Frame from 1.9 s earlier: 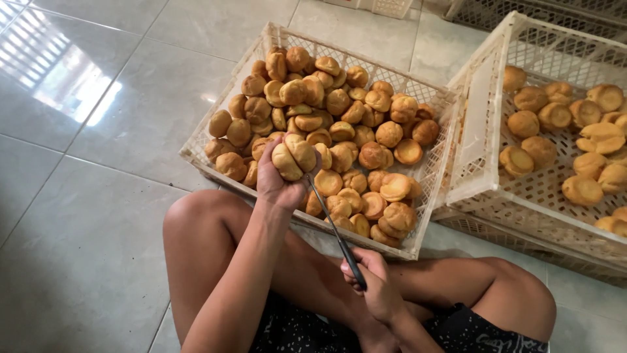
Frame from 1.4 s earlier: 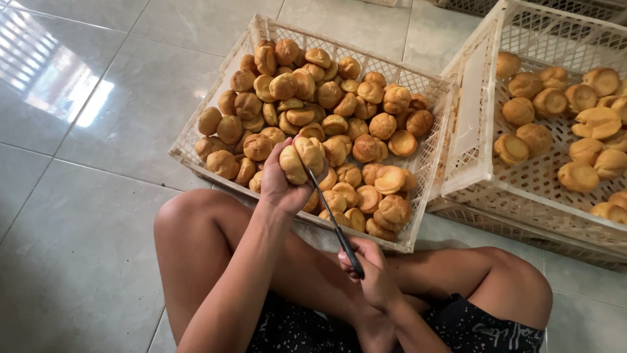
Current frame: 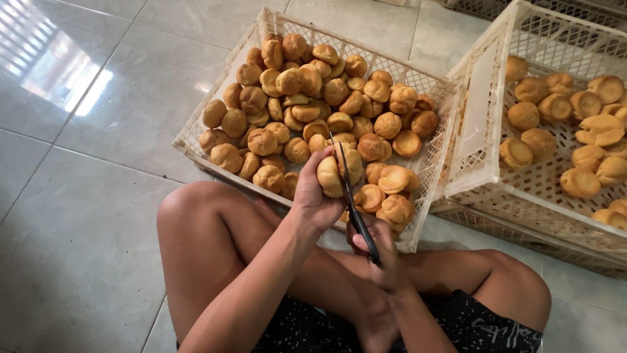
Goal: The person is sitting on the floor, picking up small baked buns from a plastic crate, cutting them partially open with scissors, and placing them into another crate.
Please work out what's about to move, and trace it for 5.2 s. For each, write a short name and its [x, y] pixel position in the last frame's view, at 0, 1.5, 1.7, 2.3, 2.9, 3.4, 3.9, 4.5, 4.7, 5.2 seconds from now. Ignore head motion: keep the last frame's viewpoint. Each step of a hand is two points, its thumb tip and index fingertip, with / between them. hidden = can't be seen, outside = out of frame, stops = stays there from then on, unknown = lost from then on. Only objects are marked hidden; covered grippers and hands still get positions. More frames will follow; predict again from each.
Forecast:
black-handled scissors: [353, 208] [350, 208] [351, 206] [350, 209] [348, 209] [348, 210] [354, 213] [370, 207] stops
small golden bun: [329, 176] [323, 172] [323, 172] [313, 165] [311, 163] [304, 159] [303, 156] [316, 161] stops
small golden bun: [350, 165] [342, 160] [342, 160] [333, 153] [332, 151] [324, 149] [322, 147] [337, 153] [336, 156] [335, 163]
left hand: [328, 148]/[341, 148] [320, 144]/[333, 140] [320, 143]/[332, 138] [309, 136]/[320, 130] [308, 135]/[320, 128] [303, 131]/[314, 125] [302, 130]/[312, 124] [319, 138]/[334, 132] [321, 140]/[336, 136] [326, 148]/[337, 139]
right hand: [357, 237]/[354, 241] [355, 241]/[352, 242] [357, 239]/[352, 241] [359, 241]/[352, 240] [351, 242]/[350, 245] [352, 242]/[355, 255] [363, 247]/[362, 253] [384, 240]/[384, 250] [384, 241]/[385, 251] [390, 243]/[389, 254]

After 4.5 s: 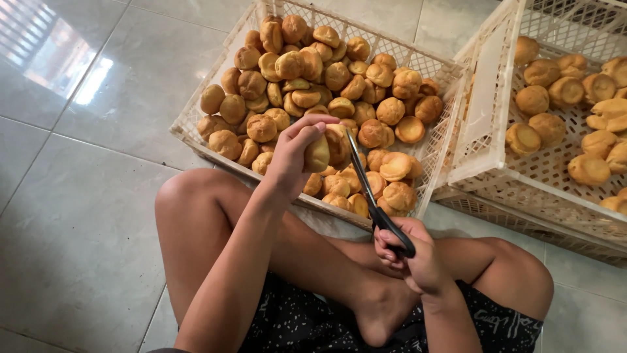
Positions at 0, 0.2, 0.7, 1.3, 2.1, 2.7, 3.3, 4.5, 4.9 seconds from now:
black-handled scissors: [371, 199] [370, 199] [370, 202] [369, 207] [428, 175] [430, 175] [436, 175] [608, 162] [340, 223]
small golden bun: [315, 152] [314, 151] [313, 152] [315, 155] [342, 171] [363, 191] [368, 194] [351, 167] [300, 141]
small golden bun: [337, 144] [337, 147] [336, 154] [335, 159] [368, 162] [389, 183] [395, 187] hidden hidden
left hand: [319, 128]/[334, 123] [321, 130]/[336, 127] [326, 138]/[337, 129] [329, 144]/[340, 137] [347, 141]/[362, 134] [381, 171]/[384, 158] [387, 178]/[390, 163] [344, 142]/[359, 148] [289, 115]/[295, 117]
right hand: [385, 233]/[385, 243] [385, 234]/[386, 244] [391, 236]/[390, 247] [385, 234]/[388, 246] [403, 197]/[400, 207] [404, 189]/[406, 204] [399, 191]/[409, 202] [565, 172]/[556, 174] [348, 250]/[345, 253]

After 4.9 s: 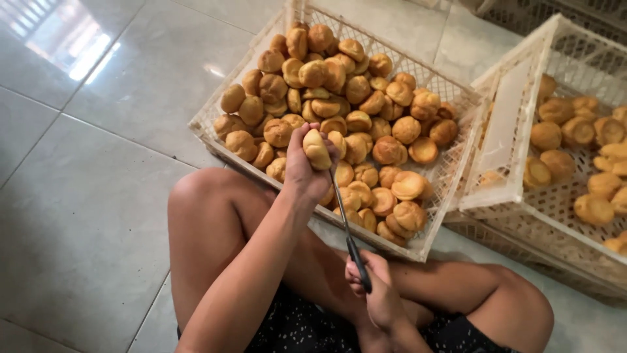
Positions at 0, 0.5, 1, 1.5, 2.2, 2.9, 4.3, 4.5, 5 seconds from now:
black-handled scissors: [349, 235] [364, 224] [367, 210] [396, 220] [505, 222] [531, 235] [437, 228] [384, 254] [365, 262]
small golden bun: [316, 150] [342, 159] [353, 167] [356, 163] hidden hidden hidden hidden hidden
small golden bun: hidden hidden hidden hidden hidden hidden [373, 192] [344, 175] [341, 170]
small golden bun: hidden hidden hidden hidden hidden hidden [390, 191] [364, 174] [359, 165]
left hand: [308, 123]/[314, 125] [336, 133]/[343, 135] [350, 140]/[359, 146] [353, 153]/[364, 128] [416, 201]/[408, 171] [396, 228]/[412, 201] [368, 173]/[378, 165] [334, 154]/[354, 151] [328, 150]/[344, 143]
right hand: [354, 263]/[351, 266] [367, 254]/[363, 257] [365, 240]/[362, 244] [389, 248]/[382, 244] [479, 248]/[461, 243] [505, 257]/[488, 252] [395, 245]/[399, 247] [384, 293]/[369, 285] [364, 299]/[357, 303]

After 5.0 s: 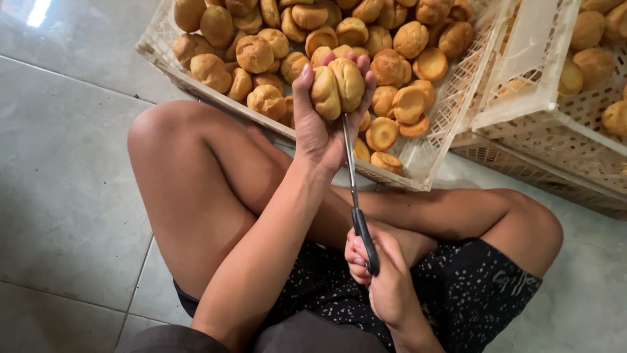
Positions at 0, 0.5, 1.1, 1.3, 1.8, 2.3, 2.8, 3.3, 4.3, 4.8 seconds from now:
black-handled scissors: [356, 201] [356, 196] [369, 169] [371, 167] [368, 189] [380, 176] [381, 172] [357, 210] [341, 155] [466, 140]
small golden bun: [325, 93] [323, 92] [345, 109] [350, 111] [334, 102] [353, 118] [359, 118] [313, 85] [324, 91] [348, 112]
small golden bun: [348, 84] [345, 83] [371, 99] [376, 101] [356, 88] [381, 105] [384, 101] [337, 74] [348, 78] [377, 93]
left hand: [306, 66]/[328, 56] [302, 66]/[327, 56] [328, 81]/[355, 73] [335, 82]/[363, 74] [315, 80]/[335, 62] [341, 93]/[368, 79] [350, 97]/[373, 75] [279, 64]/[300, 50] [300, 65]/[342, 49] [348, 109]/[363, 72]
right hand: [356, 240]/[348, 244] [360, 234]/[352, 238] [370, 208]/[360, 209] [375, 206]/[363, 207] [369, 233]/[363, 231] [386, 225]/[370, 221] [382, 218]/[371, 219] [360, 251]/[354, 249] [340, 204]/[336, 215] [378, 179]/[406, 171]

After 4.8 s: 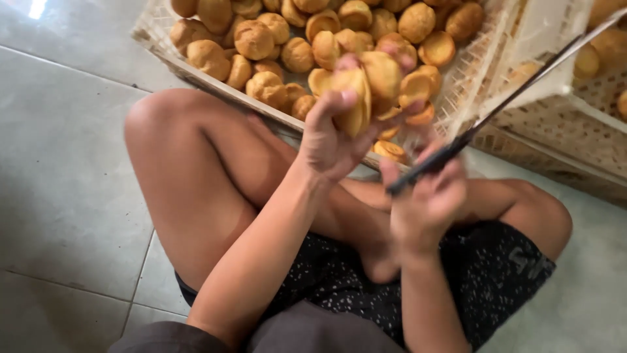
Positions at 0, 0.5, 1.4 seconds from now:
black-handled scissors: [475, 130] [544, 148] [526, 148]
small golden bun: [351, 101] [396, 149] hidden
small golden bun: [382, 80] [446, 125] hidden
left hand: [351, 98]/[367, 58] [397, 155]/[412, 118] [402, 110]/[444, 88]
right hand: [381, 172]/[411, 163] [459, 146]/[474, 165] [461, 171]/[464, 178]

